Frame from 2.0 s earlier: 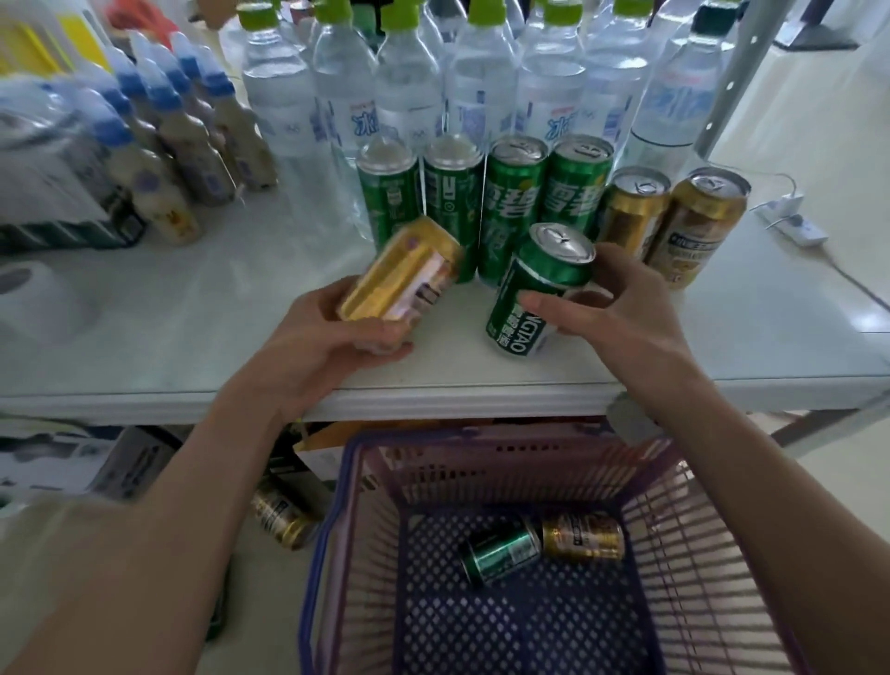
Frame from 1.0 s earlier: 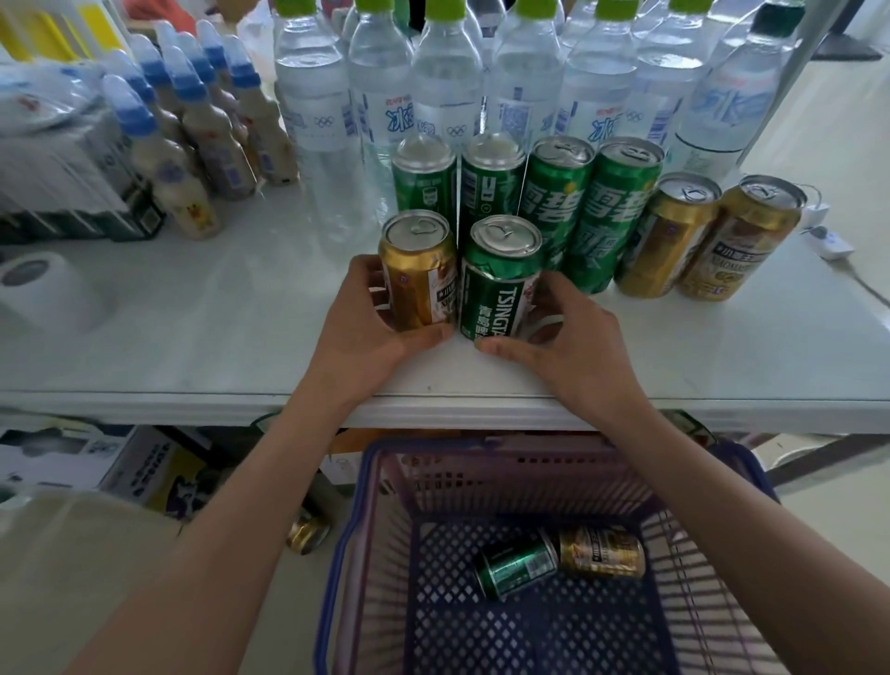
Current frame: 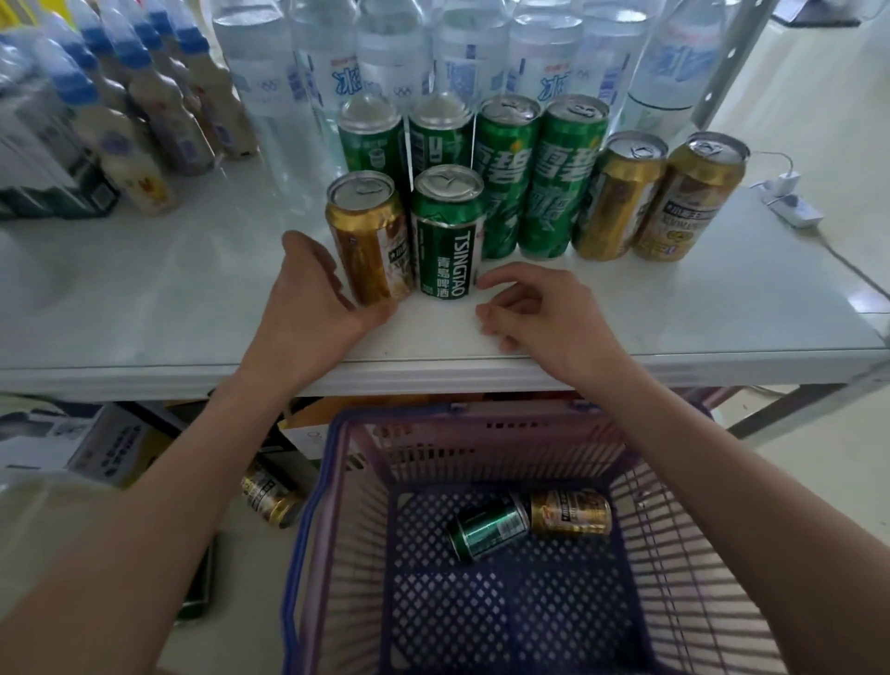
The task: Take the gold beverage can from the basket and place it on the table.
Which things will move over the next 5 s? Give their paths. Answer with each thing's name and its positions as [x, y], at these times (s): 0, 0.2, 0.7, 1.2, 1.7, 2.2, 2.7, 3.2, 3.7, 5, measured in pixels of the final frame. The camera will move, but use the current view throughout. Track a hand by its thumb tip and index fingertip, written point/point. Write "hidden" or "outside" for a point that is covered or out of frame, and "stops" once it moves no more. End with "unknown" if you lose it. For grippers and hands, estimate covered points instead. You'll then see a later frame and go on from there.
green Tsingtao can: [488, 527] [488, 527] [488, 527] [488, 527] [488, 527] [498, 542] [482, 506] [461, 391] [544, 370] [534, 260]
gold beverage can: [570, 514] [570, 514] [570, 514] [570, 514] [570, 514] [559, 542] [571, 493] [639, 375] [650, 273] [618, 262]
left hand: [401, 299]/[334, 271] [386, 272]/[338, 277] [396, 292]/[339, 326] [490, 362]/[484, 378] [479, 545]/[493, 503] [476, 566]/[478, 508] [471, 546]/[469, 481] [451, 368]/[445, 379] [515, 411]/[540, 350] [548, 300]/[506, 311]
right hand: [486, 314]/[480, 293] [498, 309]/[482, 287] [505, 314]/[479, 281] [502, 347]/[484, 348] [584, 530]/[568, 499] [569, 572]/[563, 522] [576, 545]/[554, 458] [615, 421]/[607, 350] [596, 308]/[641, 265] [578, 320]/[622, 260]

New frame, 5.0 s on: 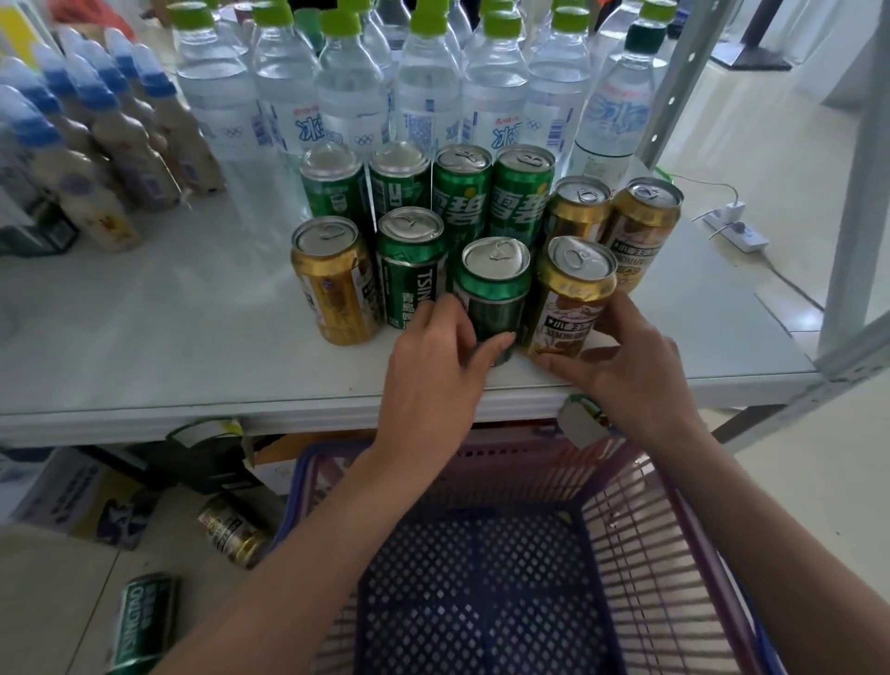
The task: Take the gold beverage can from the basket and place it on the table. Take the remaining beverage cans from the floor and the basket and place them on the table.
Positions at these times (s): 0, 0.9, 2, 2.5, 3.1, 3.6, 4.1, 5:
green Tsingtao can: [491, 296] [477, 265] stops
gold beverage can: [569, 298] [548, 276] stops
gold beverage can: [234, 532] [234, 532] [234, 532] [234, 532] [234, 532] [234, 532] [225, 513] [260, 505]
green Tsingtao can: [145, 622] [145, 622] [145, 622] [145, 622] [145, 622] [145, 622] [145, 647] [124, 608]
left hand: [505, 335]/[464, 347] [461, 342]/[469, 340] [371, 363]/[358, 351] [382, 403]/[377, 413] [338, 480]/[332, 501] [200, 549]/[180, 575] [155, 602]/[133, 582] [174, 582]/[125, 550]
right hand: [535, 353]/[574, 294] [540, 331]/[565, 267] [543, 349]/[549, 311] [533, 354]/[547, 324] [420, 457]/[403, 445] [198, 592]/[199, 572] [224, 543]/[239, 527] [238, 542]/[240, 470]

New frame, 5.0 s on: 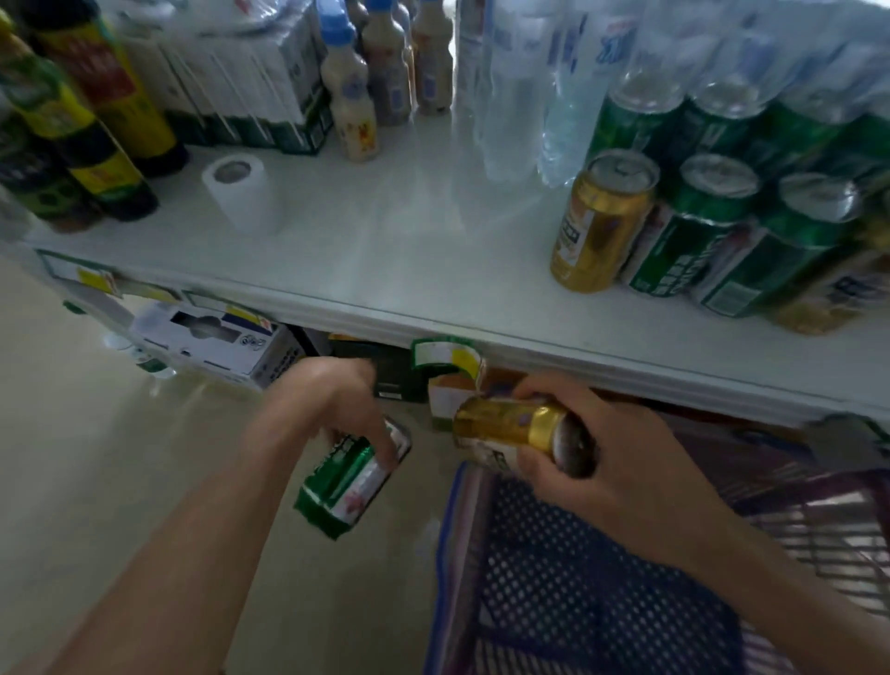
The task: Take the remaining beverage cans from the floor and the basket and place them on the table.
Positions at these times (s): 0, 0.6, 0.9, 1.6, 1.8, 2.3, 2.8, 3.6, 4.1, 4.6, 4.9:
gold beverage can: [521, 436] outside outside outside outside outside outside stops
green Tsingtao can: [353, 477] [868, 354] [870, 326] [868, 312] outside outside outside outside outside outside outside
left hand: [396, 471]/[359, 431] [729, 374]/[721, 269] [769, 337]/[720, 232] [770, 349]/[725, 258] [785, 352]/[745, 269] outside/[815, 292] outside/[837, 295] [805, 356]/[798, 311] [616, 303]/[599, 321] [646, 271]/[574, 199] [766, 236]/[729, 136]
right hand: [516, 465]/[510, 399] outside outside outside outside outside outside outside outside outside outside

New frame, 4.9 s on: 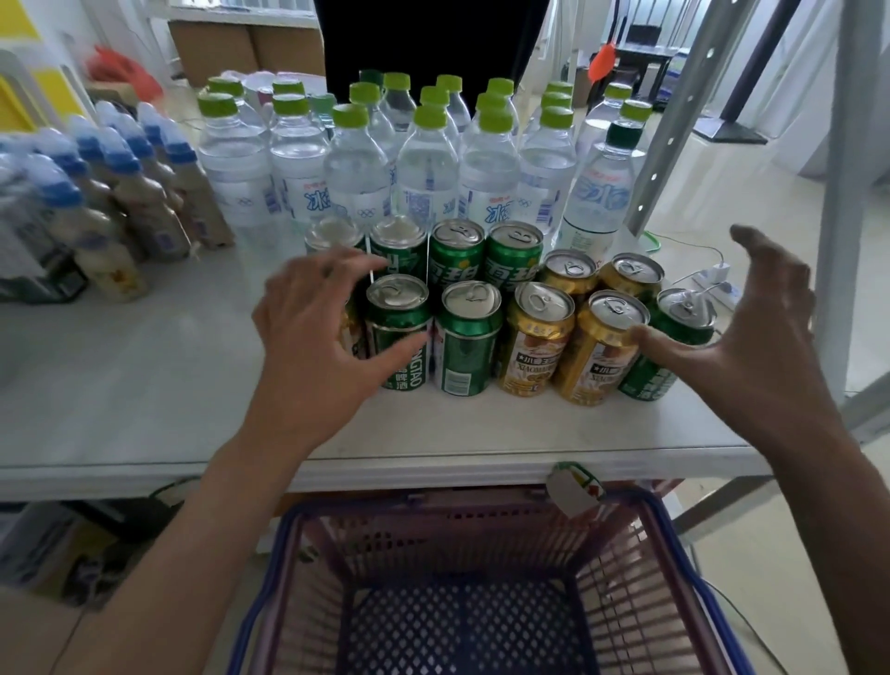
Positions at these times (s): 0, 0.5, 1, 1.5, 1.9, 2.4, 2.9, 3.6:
left hand: [423, 338]/[382, 264] [406, 329]/[425, 294] [475, 378]/[482, 284] [439, 372]/[484, 300] [435, 369]/[481, 306] [462, 355]/[473, 296] [436, 370]/[458, 289] [434, 382]/[455, 295]
right hand: [628, 337]/[718, 238] [542, 333]/[539, 290] [568, 357]/[582, 284] [666, 292]/[663, 271] [668, 303]/[658, 273] [546, 314]/[549, 298] [476, 353]/[473, 290] [503, 358]/[478, 285]

